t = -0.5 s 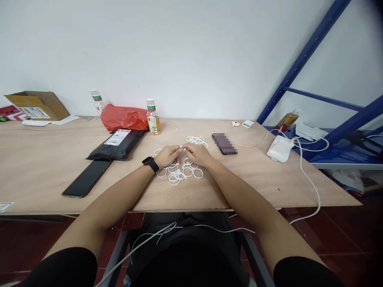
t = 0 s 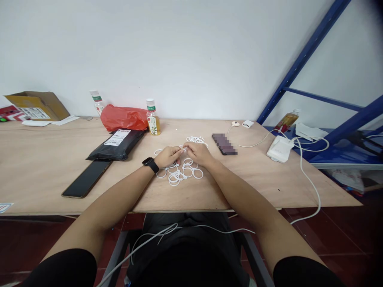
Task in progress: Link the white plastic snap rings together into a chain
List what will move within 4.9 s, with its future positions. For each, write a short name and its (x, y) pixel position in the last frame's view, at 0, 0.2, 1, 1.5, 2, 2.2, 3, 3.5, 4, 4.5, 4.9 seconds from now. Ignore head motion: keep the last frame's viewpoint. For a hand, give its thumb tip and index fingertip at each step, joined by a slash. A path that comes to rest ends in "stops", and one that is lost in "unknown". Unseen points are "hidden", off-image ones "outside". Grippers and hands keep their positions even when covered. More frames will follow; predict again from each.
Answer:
white plastic snap ring: (183, 150) (183, 147) (193, 151) (193, 152) (193, 152) (193, 152) (193, 152) (193, 152) (193, 152) (193, 152) hidden
white plastic snap ring: hidden hidden (186, 160) (183, 155) (182, 151) (181, 156) (181, 152) (180, 154) (179, 156) (183, 149) (189, 145)
left hand: (185, 151)/(181, 158) (184, 152)/(184, 152) (187, 162)/(187, 163) (183, 156)/(183, 159) (183, 149)/(181, 153) (184, 151)/(182, 153) (180, 152)/(185, 151) (177, 153)/(182, 155) (177, 152)/(179, 156) (176, 150)/(184, 148) (183, 155)/(189, 144)
right hand: (188, 149)/(182, 148) (188, 149)/(183, 146) (197, 145)/(194, 143) (205, 153)/(201, 152) (202, 150)/(198, 149) (203, 145)/(198, 143) (200, 145)/(196, 145) (203, 143)/(199, 146) (203, 143)/(195, 136) (202, 143)/(193, 139) (190, 149)/(186, 140)

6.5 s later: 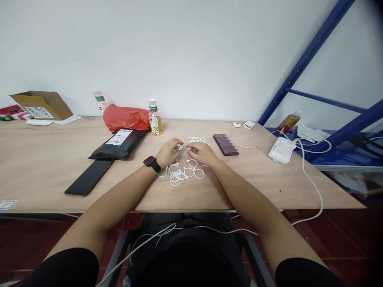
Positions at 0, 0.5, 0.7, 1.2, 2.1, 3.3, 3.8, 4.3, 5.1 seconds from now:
white plastic snap ring: (181, 147) (184, 151) (184, 151) (184, 152) (184, 151) (192, 149) (194, 148) hidden hidden
white plastic snap ring: hidden hidden hidden hidden hidden (173, 162) (176, 161) (183, 155) (186, 148)
left hand: (178, 151)/(183, 145) (182, 149)/(184, 147) (182, 149)/(185, 145) (182, 150)/(185, 149) (181, 151)/(184, 149) (176, 150)/(181, 144) (177, 156)/(177, 157) (183, 151)/(184, 151) (185, 152)/(187, 152)

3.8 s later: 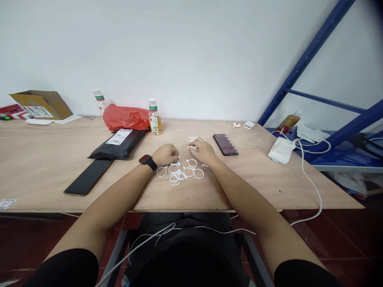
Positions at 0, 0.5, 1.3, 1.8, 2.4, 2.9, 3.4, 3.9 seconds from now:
white plastic snap ring: (175, 161) (183, 155) (186, 148) (189, 146) (188, 146) hidden hidden hidden
white plastic snap ring: (193, 163) (193, 163) (193, 163) (193, 163) (189, 161) (185, 154) (183, 153) (187, 146)
left hand: (176, 156)/(177, 157) (182, 151)/(183, 151) (185, 152)/(187, 152) (184, 164)/(188, 164) (180, 160)/(182, 160) (183, 152)/(184, 154) (180, 153)/(183, 154) (182, 151)/(184, 148)
right hand: (191, 149)/(188, 146) (187, 151)/(182, 151) (191, 150)/(187, 152) (197, 146)/(192, 140) (190, 158)/(187, 158) (186, 152)/(184, 153) (184, 154)/(181, 155) (190, 147)/(187, 145)

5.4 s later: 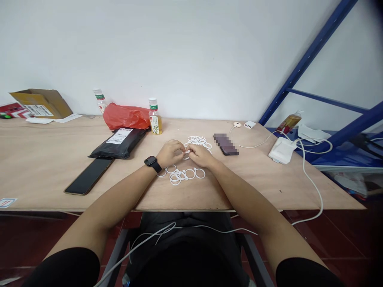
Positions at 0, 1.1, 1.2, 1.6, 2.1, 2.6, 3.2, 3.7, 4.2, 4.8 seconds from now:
white plastic snap ring: (186, 155) (193, 150) (192, 151) hidden hidden hidden hidden hidden hidden hidden
white plastic snap ring: hidden hidden (171, 150) (177, 151) (182, 154) (184, 155) (183, 154) (181, 150) (202, 142) hidden
white plastic snap ring: hidden (160, 163) (160, 163) (160, 163) (160, 163) (160, 163) (160, 163) (160, 163) (160, 163) (179, 155)
left hand: (185, 153)/(185, 153) (170, 151)/(171, 149) (171, 152)/(171, 151) (178, 147)/(176, 153) (181, 147)/(185, 147) (182, 150)/(185, 149) (181, 153)/(184, 152) (179, 150)/(184, 148) (164, 152)/(161, 153) (176, 151)/(177, 151)
right hand: (190, 153)/(186, 154) (197, 144)/(193, 138) (196, 145)/(191, 140) (187, 152)/(182, 147) (184, 152)/(182, 153) (185, 151)/(184, 153) (183, 152)/(186, 155) (184, 150)/(185, 152) (201, 140)/(202, 137) (191, 146)/(190, 142)

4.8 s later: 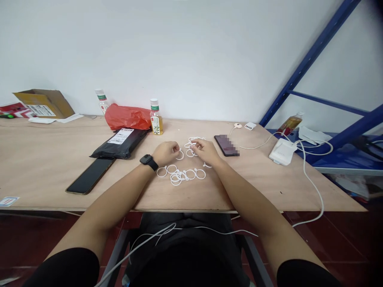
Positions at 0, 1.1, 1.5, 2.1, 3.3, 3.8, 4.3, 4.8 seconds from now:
white plastic snap ring: (180, 155) (187, 158) (188, 157) (192, 149) hidden hidden hidden hidden
left hand: (177, 152)/(178, 151) (189, 155)/(186, 157) (189, 155)/(186, 157) (175, 165)/(178, 160) (185, 154)/(184, 157) (182, 153)/(184, 154) (181, 154)/(185, 156) (181, 151)/(185, 149)
right hand: (192, 146)/(191, 142) (190, 152)/(188, 154) (191, 151)/(187, 154) (199, 144)/(194, 138) (188, 153)/(187, 153) (187, 154)/(186, 155) (185, 155)/(187, 156) (186, 153)/(183, 152)

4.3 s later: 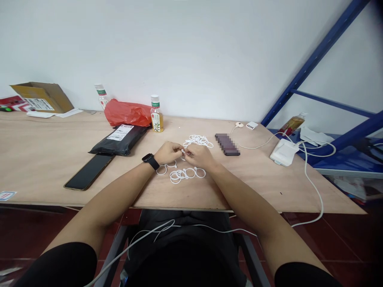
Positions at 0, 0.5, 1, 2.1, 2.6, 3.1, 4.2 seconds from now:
white plastic snap ring: (171, 163) (171, 163) (174, 164) (182, 150) (186, 152) (187, 155) (189, 149)
left hand: (181, 153)/(185, 154) (181, 150)/(185, 147) (177, 164)/(180, 161) (184, 147)/(184, 149) (185, 150)/(183, 152) (188, 154)/(182, 159) (167, 164)/(166, 162)
right hand: (185, 154)/(187, 155) (186, 151)/(183, 150) (191, 150)/(189, 147) (186, 151)/(186, 153) (189, 150)/(184, 151) (191, 151)/(185, 153) (196, 145)/(191, 142)

